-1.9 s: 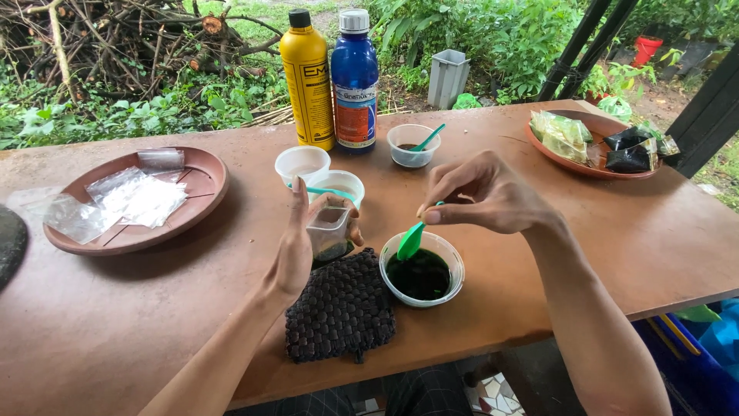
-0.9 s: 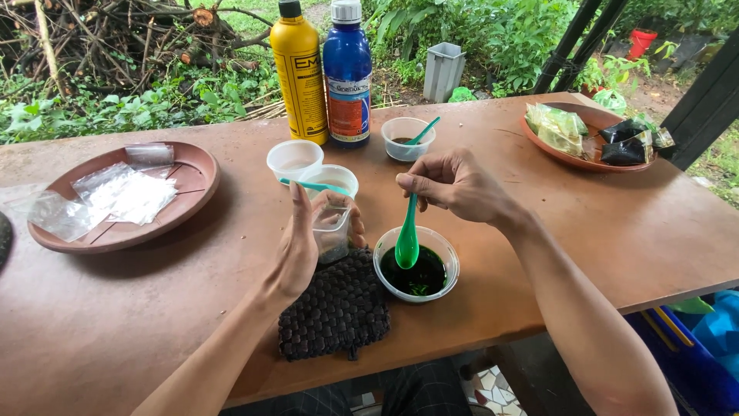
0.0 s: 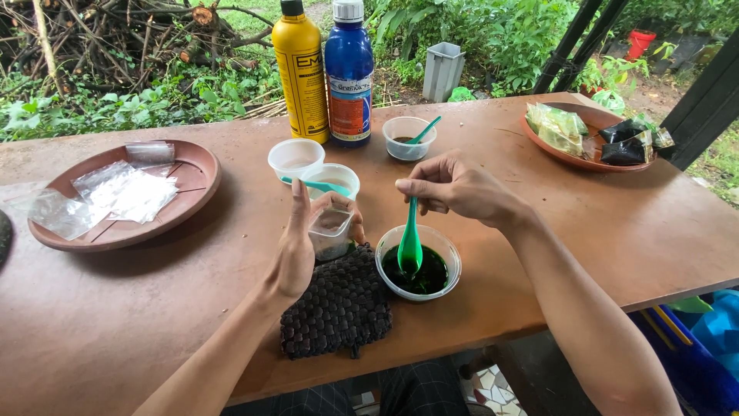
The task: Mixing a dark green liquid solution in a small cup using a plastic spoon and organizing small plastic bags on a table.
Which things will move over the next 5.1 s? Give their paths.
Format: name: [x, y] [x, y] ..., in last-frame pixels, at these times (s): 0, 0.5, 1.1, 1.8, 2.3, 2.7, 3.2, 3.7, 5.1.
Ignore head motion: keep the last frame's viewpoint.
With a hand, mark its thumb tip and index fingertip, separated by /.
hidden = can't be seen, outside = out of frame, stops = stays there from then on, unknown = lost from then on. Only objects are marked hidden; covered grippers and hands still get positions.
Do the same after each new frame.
green plastic spoon: [411, 238] [414, 220] [397, 178] [357, 192] [422, 199] [422, 236] [409, 212] [407, 241] [424, 242]
left hand: [292, 184]/[360, 217] [293, 184]/[361, 219] [309, 186]/[377, 216] [301, 180]/[385, 203] [277, 182]/[361, 223] [277, 184]/[355, 226] [280, 184]/[354, 226] [283, 184]/[356, 226] [288, 183]/[356, 227]
right hand: [401, 188]/[404, 200] [409, 167]/[408, 180] [408, 130]/[413, 145] [377, 148]/[378, 154] [431, 134]/[431, 156] [411, 197]/[410, 206] [425, 172]/[420, 180] [410, 206]/[404, 211] [426, 206]/[419, 211]

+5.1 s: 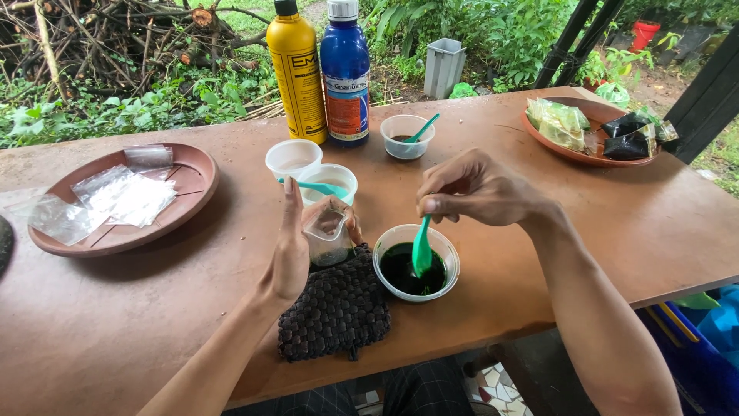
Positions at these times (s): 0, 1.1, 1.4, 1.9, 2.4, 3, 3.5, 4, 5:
green plastic spoon: [421, 243] [416, 218] [416, 223] [413, 232] [411, 235] [408, 236] [410, 234] [407, 234] [413, 228]
right hand: [423, 206]/[416, 211] [419, 165]/[419, 176] [414, 172]/[414, 184] [410, 183]/[407, 193] [404, 188]/[403, 198] [398, 194]/[400, 206] [401, 183]/[402, 196] [399, 185]/[401, 197] [406, 177]/[406, 192]

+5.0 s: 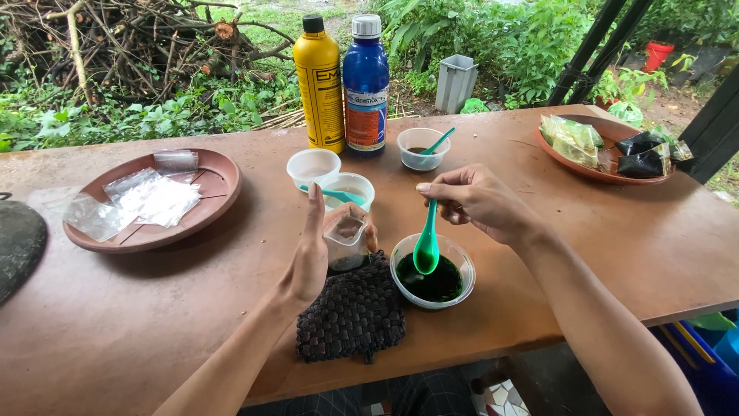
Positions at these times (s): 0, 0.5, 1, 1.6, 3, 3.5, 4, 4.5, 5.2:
green plastic spoon: [428, 237] [430, 219] [423, 196] [386, 192] [429, 230] [417, 232] [425, 231] [421, 242] [425, 241]
left hand: [306, 188]/[373, 232] [316, 191]/[380, 229] [318, 193]/[386, 235] [305, 192]/[385, 222] [299, 187]/[368, 231] stops
right hand: [423, 187]/[423, 202] [432, 173]/[434, 187] [429, 152]/[431, 166] [402, 144]/[403, 160] [422, 175]/[423, 190] [418, 190]/[419, 201] [417, 175]/[419, 191] [409, 192]/[410, 209] [413, 188]/[417, 205]

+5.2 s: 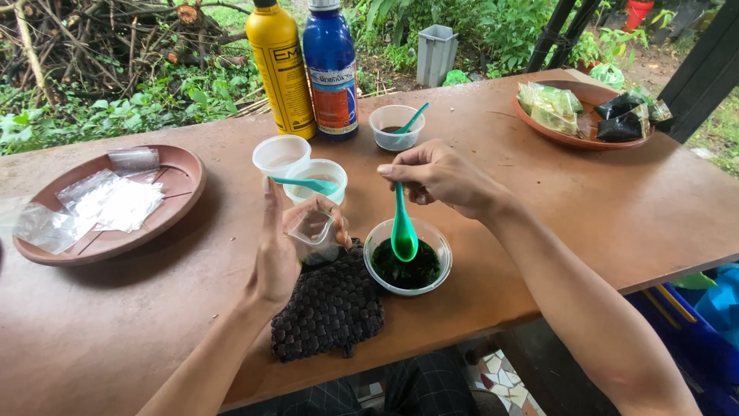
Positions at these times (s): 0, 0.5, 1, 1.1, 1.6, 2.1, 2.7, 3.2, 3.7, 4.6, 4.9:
green plastic spoon: [402, 224] [399, 193] [351, 174] [341, 175] [310, 200] [398, 204] [395, 215] [403, 229] [400, 232] [407, 227] [401, 207]
left hand: [262, 187]/[341, 224] [256, 189]/[344, 218] [276, 197]/[348, 213] [275, 195]/[355, 201] [263, 192]/[345, 196] [254, 187]/[342, 217] [257, 184]/[339, 216] stops
right hand: [385, 170]/[391, 188] [396, 145]/[397, 161] [367, 119]/[367, 135] [359, 115]/[359, 133] [338, 146]/[338, 162] [398, 142]/[400, 158] [392, 163]/[390, 174] [384, 192]/[386, 202] [388, 184]/[391, 193] [385, 189]/[390, 197] [400, 154]/[401, 167]

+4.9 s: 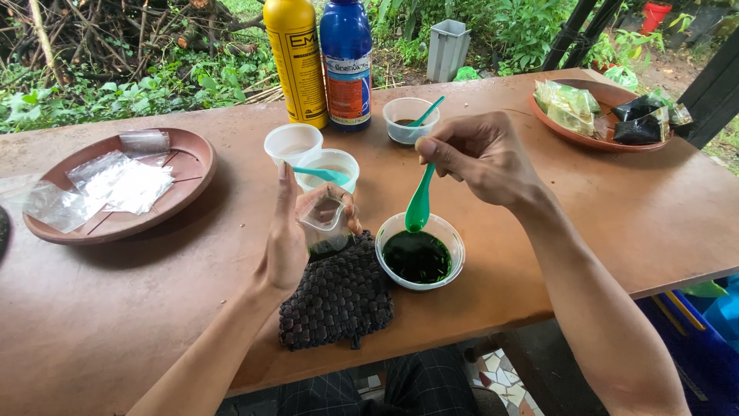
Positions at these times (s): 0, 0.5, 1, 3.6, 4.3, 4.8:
green plastic spoon: [420, 199] [422, 229] [417, 208] [412, 228] stops
small clear plastic bag with dark green liquid: [326, 228] [326, 228] [326, 228] [309, 219] [311, 215] [319, 216]
left hand: [277, 170]/[352, 211] [276, 169]/[351, 208] [276, 170]/[352, 210] [244, 155]/[340, 182] [258, 153]/[334, 197] [253, 158]/[338, 195]
right hand: [419, 145]/[419, 158] [401, 189]/[403, 200] [409, 150]/[407, 165] [707, 338]/[724, 289] [323, 364]/[296, 324] unknown

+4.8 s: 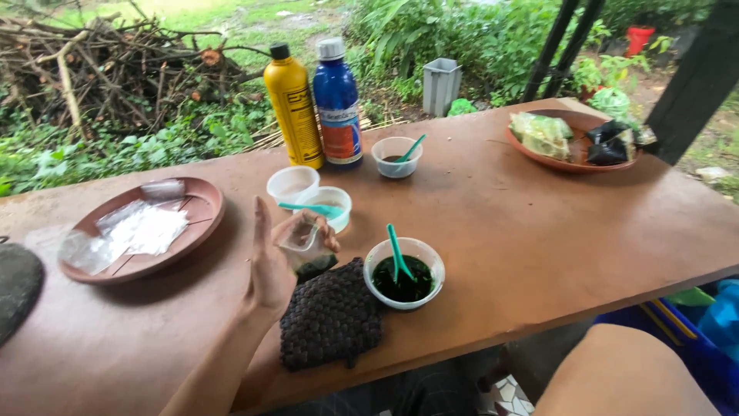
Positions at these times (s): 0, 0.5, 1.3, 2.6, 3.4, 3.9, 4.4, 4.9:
green plastic spoon: [398, 255] [398, 255] [398, 255] [388, 242] [393, 242] [390, 239] stops
left hand: [249, 205]/[326, 231] [261, 205]/[322, 235] [248, 204]/[323, 233] [249, 206]/[325, 232] [244, 206]/[322, 232] [254, 210]/[328, 238] [270, 221]/[339, 244] [273, 222]/[341, 243]

